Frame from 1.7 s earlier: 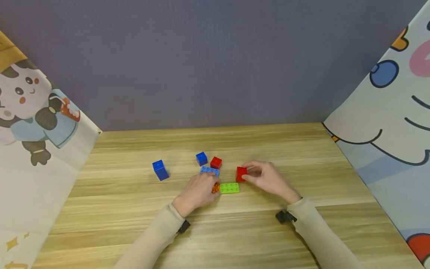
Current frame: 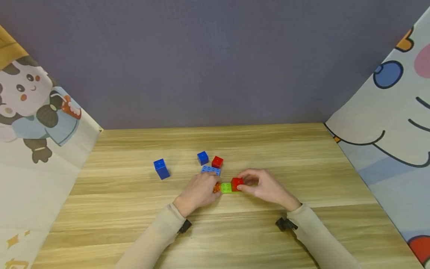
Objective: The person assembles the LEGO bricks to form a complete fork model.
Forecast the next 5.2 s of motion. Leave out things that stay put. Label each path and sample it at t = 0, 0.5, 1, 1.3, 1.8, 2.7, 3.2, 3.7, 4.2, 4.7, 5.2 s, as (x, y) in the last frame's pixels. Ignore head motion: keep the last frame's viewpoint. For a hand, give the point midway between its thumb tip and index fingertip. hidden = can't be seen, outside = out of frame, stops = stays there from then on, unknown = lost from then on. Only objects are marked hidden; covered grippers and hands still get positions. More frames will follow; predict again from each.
right hand: (239, 186) (238, 186) (238, 187) (237, 187) (238, 187) (237, 185) (237, 183) (234, 168) (225, 162) (220, 163) (220, 163)

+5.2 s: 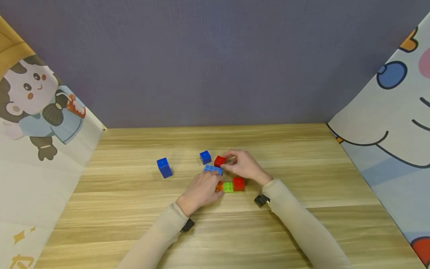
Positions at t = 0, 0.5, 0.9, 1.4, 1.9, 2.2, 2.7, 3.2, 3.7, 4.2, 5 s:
red square LEGO brick: (220, 161) (221, 161) (224, 161) (229, 166) (228, 176) (227, 179) (226, 182) stops
left hand: (225, 189) (225, 190) (225, 190) (225, 189) (223, 190) (225, 189) (220, 189) (221, 189) (220, 189) (220, 189) (216, 186)
right hand: (222, 163) (225, 161) (228, 162) (234, 168) (234, 177) (232, 180) (230, 184) (229, 187) stops

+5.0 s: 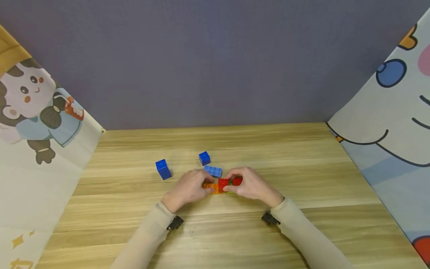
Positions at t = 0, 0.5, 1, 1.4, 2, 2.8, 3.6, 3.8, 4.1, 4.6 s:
small dark blue square LEGO brick: (204, 158) (204, 158) (205, 157) (204, 158) (205, 158) (202, 159) (204, 176) (206, 180) (207, 184) (208, 185)
left hand: (216, 187) (208, 170) (206, 158) (207, 158) (206, 158) (203, 159) (204, 179) (207, 184) (208, 188) (208, 190)

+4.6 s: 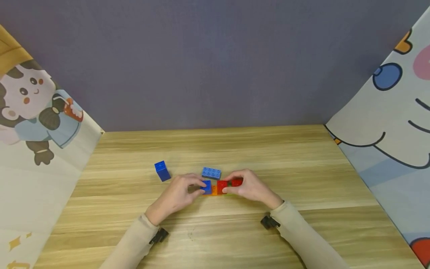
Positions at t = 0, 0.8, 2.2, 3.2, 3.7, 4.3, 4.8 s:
red square LEGO brick: (236, 183) (236, 183) (236, 183) (236, 183) (239, 179) (252, 165) (253, 166)
red square LEGO brick: (222, 187) (222, 187) (222, 187) (222, 187) (225, 182) (237, 164) (238, 165)
small dark blue square LEGO brick: (206, 187) (207, 188) (207, 188) (206, 188) (209, 183) (223, 159) (225, 160)
lime green LEGO plate: (230, 185) (230, 185) (230, 185) (229, 186) (232, 183) (242, 174) (243, 175)
orange LEGO plate: (214, 191) (214, 191) (214, 191) (214, 191) (217, 187) (229, 167) (230, 168)
left hand: (207, 192) (208, 193) (205, 176) (208, 173) stops
right hand: (224, 188) (224, 189) (224, 189) (224, 189) (227, 183) (240, 165) (242, 165)

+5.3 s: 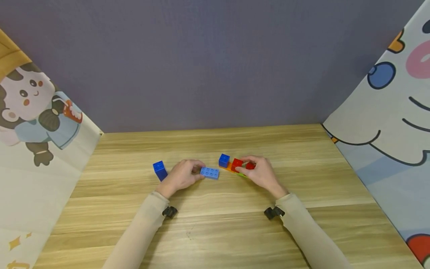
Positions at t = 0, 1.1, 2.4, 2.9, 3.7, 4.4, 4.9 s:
red square LEGO brick: (250, 167) (250, 166) (242, 169) (236, 173) (233, 177) stops
red square LEGO brick: (236, 165) (237, 165) (227, 170) (221, 173) (218, 178) stops
small dark blue square LEGO brick: (224, 161) (224, 160) (211, 167) (206, 171) (202, 178) stops
lime green LEGO plate: (241, 175) (241, 175) (232, 179) (227, 182) (226, 178) stops
orange LEGO plate: (229, 168) (229, 168) (218, 173) (213, 177) (210, 183) stops
light blue LEGO plate: (210, 173) (217, 185) stops
left hand: (206, 173) (212, 187) (210, 169) (206, 171) (203, 179) (209, 183) (212, 186)
right hand: (239, 166) (240, 166) (230, 169) (224, 173) (220, 178) stops

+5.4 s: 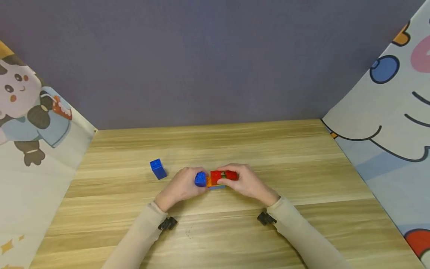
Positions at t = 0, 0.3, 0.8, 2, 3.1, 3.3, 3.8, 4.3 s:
left hand: (209, 186) (209, 188) (215, 180) (215, 180) (197, 169) (181, 161) (156, 161) (155, 165)

